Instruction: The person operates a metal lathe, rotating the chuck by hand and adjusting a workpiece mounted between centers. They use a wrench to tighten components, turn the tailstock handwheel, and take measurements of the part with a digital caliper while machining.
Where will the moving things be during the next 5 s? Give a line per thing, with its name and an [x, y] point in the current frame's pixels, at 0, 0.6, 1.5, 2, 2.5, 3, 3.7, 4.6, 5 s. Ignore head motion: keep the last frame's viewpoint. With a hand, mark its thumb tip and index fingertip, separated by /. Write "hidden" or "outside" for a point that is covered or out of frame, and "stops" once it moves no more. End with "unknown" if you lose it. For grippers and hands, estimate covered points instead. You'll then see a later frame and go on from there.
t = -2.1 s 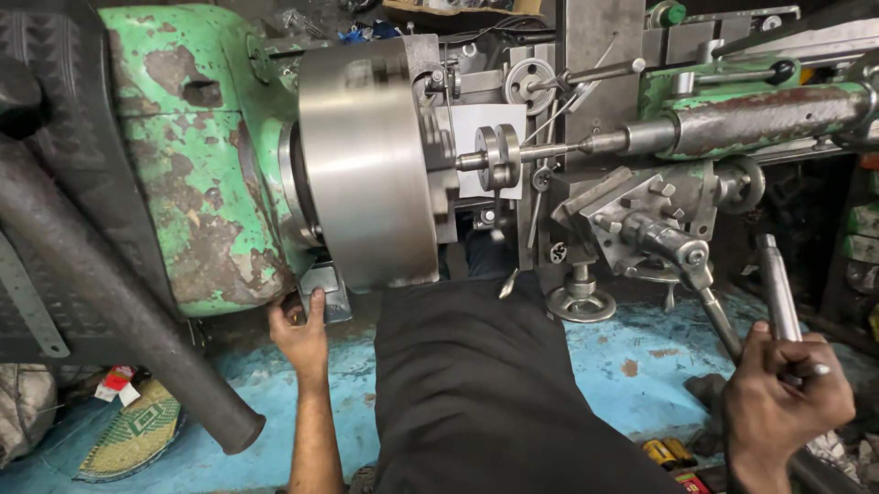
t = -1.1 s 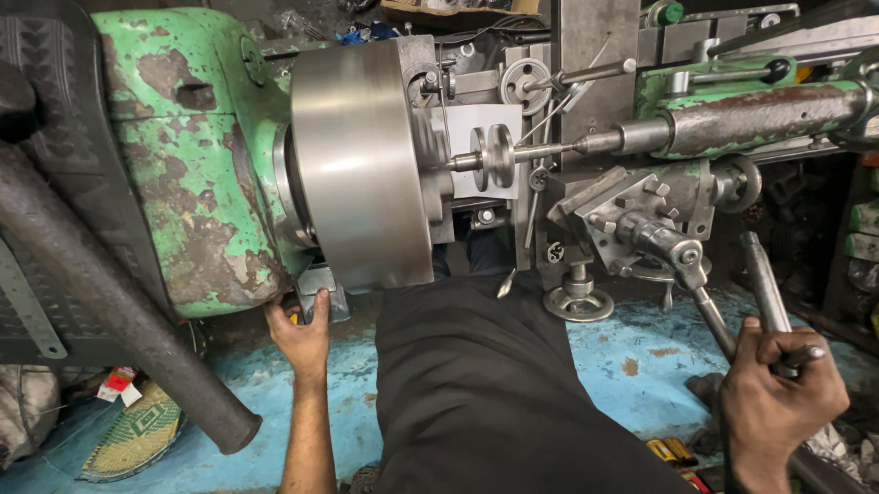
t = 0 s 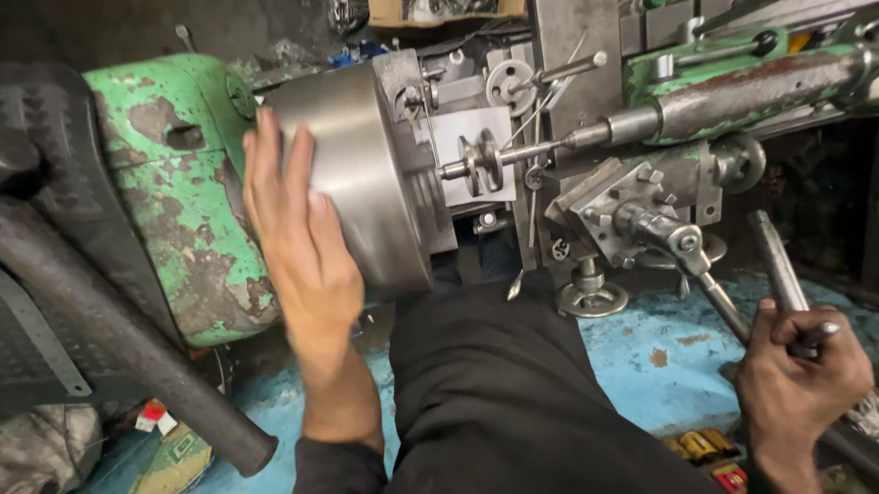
T-handle chuck key: [791, 291] [800, 292] [807, 285] [801, 282] [790, 291] [809, 358] [418, 320] [382, 282] hidden
left hand: [316, 199]/[304, 143] [300, 165]/[298, 110] [291, 164]/[288, 104] [288, 168]/[287, 110] [314, 224]/[302, 171] [540, 423]/[564, 440] [433, 319]/[424, 317] [382, 282]/[377, 267] [386, 288]/[367, 264]
right hand: [770, 320]/[778, 350] [779, 324]/[790, 354] [795, 328]/[802, 354] [787, 328]/[792, 349] [774, 316]/[786, 345] [811, 359]/[826, 372] unknown

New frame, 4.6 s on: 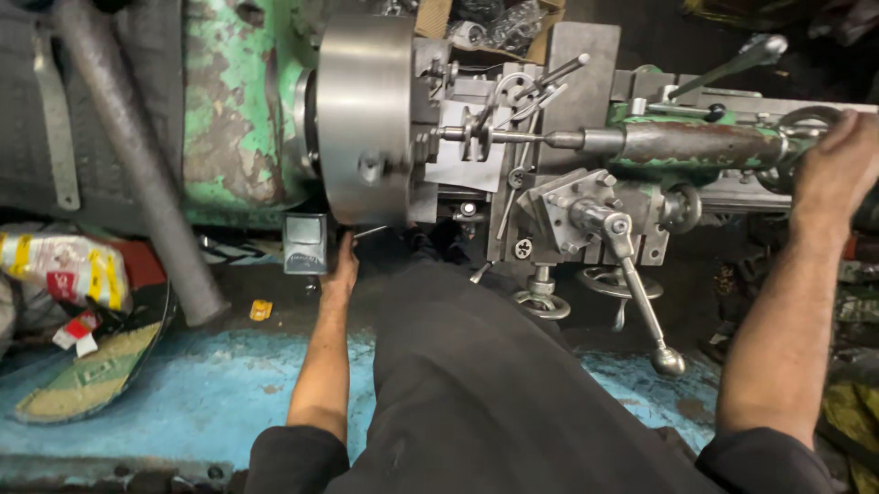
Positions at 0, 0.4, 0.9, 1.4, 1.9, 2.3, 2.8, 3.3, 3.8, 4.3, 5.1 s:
left hand: [354, 236]/[354, 221] [356, 244]/[346, 216] [348, 254]/[336, 228] [294, 240]/[283, 242] [306, 239]/[282, 235] [325, 249]/[284, 239] [327, 249]/[285, 236] [340, 251]/[294, 226] [347, 244]/[299, 221] [310, 246]/[274, 222] [311, 245]/[266, 223]
right hand: [849, 125]/[837, 125] [853, 121]/[843, 124] [852, 160]/[866, 135] [851, 167]/[831, 149] [844, 163]/[816, 160] [844, 161]/[816, 159] [842, 160]/[814, 158] [846, 157]/[821, 155] [845, 160]/[823, 150] [848, 156]/[833, 146] [845, 157]/[839, 142]

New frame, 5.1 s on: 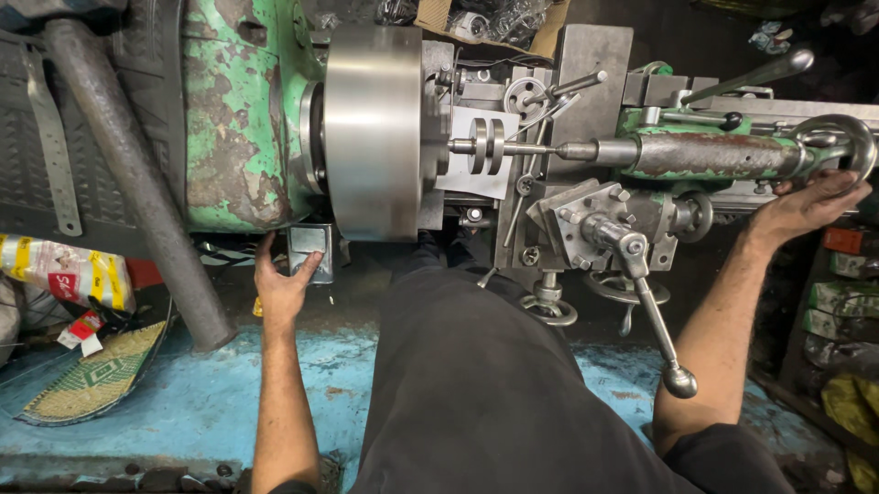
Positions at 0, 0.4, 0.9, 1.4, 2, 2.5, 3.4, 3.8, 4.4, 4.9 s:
left hand: [318, 255]/[271, 234] [325, 262]/[277, 232] [334, 268]/[276, 229] [334, 266]/[275, 229] [334, 265]/[282, 230] [337, 257]/[295, 240] [353, 253]/[311, 230] [409, 261]/[409, 244] [459, 155]/[457, 131] [484, 142]/[487, 135]
right hand: [860, 168]/[854, 151] [853, 174]/[864, 154] [863, 171]/outside [865, 171]/outside [863, 179]/[869, 158] [863, 183]/outside [877, 171]/outside [876, 154]/outside [455, 102]/[477, 109] [460, 97]/[476, 106]

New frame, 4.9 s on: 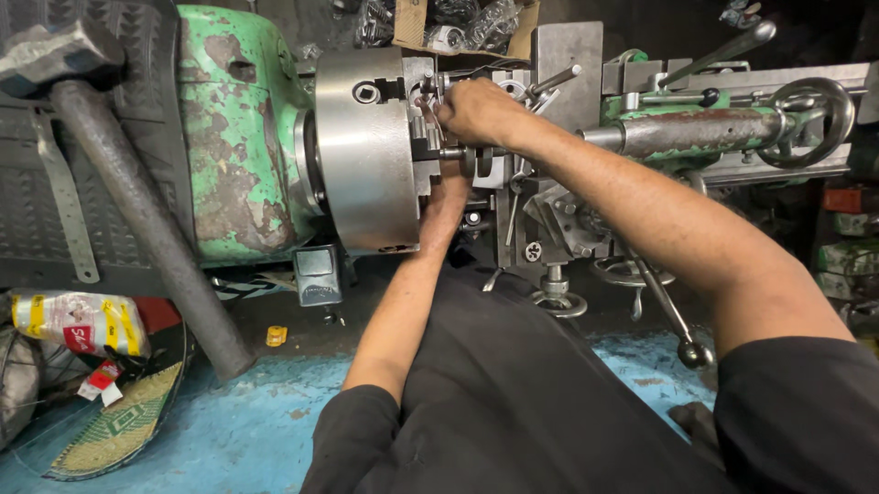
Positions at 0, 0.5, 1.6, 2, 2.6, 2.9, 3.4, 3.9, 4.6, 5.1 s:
left hand: [466, 148]/[468, 142] [453, 159]/[450, 140] [419, 242]/[405, 229] [427, 237]/[408, 221] [414, 232]/[401, 219] [414, 229]/[402, 217] [359, 276]/[340, 261] [300, 274]/[287, 272] [308, 271]/[285, 262] [326, 276]/[284, 262]
right hand: [436, 109]/[453, 116] [435, 113]/[460, 127] [686, 92]/[673, 94] [689, 88]/[676, 85] [683, 81]/[673, 78] [683, 84]/[675, 78] [685, 82]/[676, 77] stops

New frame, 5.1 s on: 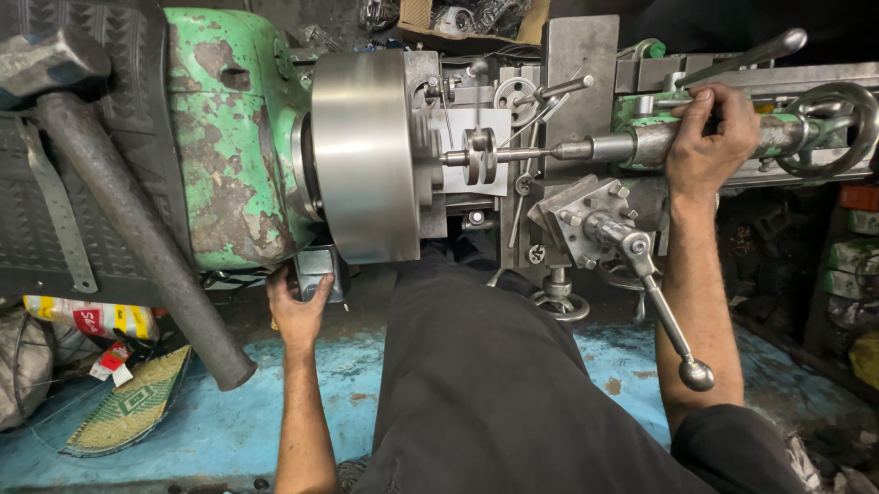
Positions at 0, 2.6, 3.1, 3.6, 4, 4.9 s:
green lathe tailstock: [673, 141] [673, 141] [653, 144] [694, 129] [697, 141] [697, 141]
lathe carriage with tool post: [592, 224] [592, 224] [592, 224] [592, 224] [592, 224] [572, 214]
left hand: [329, 278]/[287, 263] [347, 269]/[289, 264] [346, 270]/[290, 266] [347, 273]/[297, 272] [345, 271]/[289, 267] [338, 273]/[281, 267]

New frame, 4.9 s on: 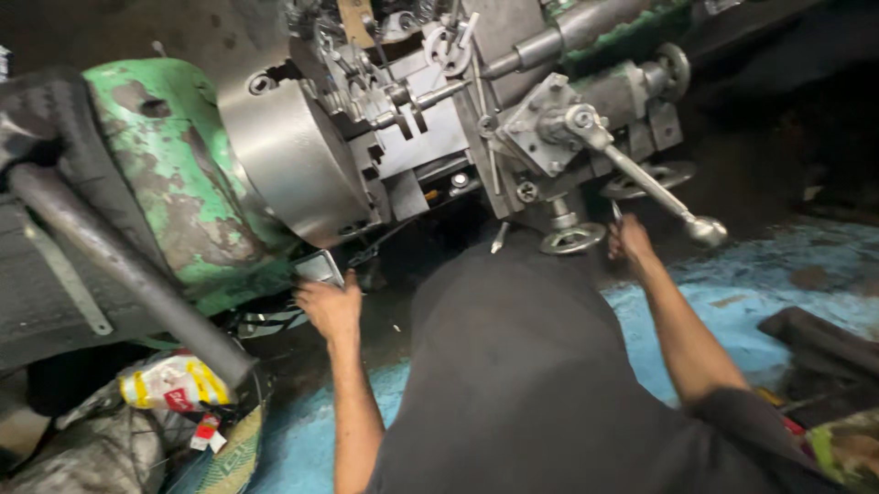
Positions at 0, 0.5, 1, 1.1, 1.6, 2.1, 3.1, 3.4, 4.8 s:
steel lathe chuck: [295, 154] [295, 154] [295, 154] [295, 154] [295, 154] [295, 154] [295, 154] [295, 154] [323, 121]
small crankshaft with connecting rod: [407, 110] [407, 110] [407, 110] [407, 110] [407, 110] [407, 110] [407, 110] [407, 110] [406, 76]
lathe carriage with tool post: [549, 126] [545, 123] [529, 125] [532, 120] [551, 86] [564, 63] [627, 53] stops
carriage handwheel: [648, 180] [652, 172] [662, 165] [665, 163] [673, 147] [676, 135] [693, 133] stops
slim two-handled die wrench: [488, 125] [488, 125] [487, 141] [490, 138] [500, 102] [492, 153] [578, 137] [494, 67] [472, 32]
left hand: [352, 273]/[298, 282] [446, 233]/[425, 223] [517, 157]/[489, 141] [518, 152]/[492, 140] [511, 137]/[500, 141] [507, 190]/[515, 207] [560, 187]/[547, 188] [371, 117]/[358, 128] [229, 35]/[235, 48]
right hand: [632, 194]/[616, 227] [648, 175]/[633, 208] [687, 160]/[678, 192] [687, 149]/[675, 182] [651, 146]/[657, 174] [640, 146]/[654, 161] [577, 173]/[556, 137] [495, 90]/[485, 76] [466, 51]/[469, 5]

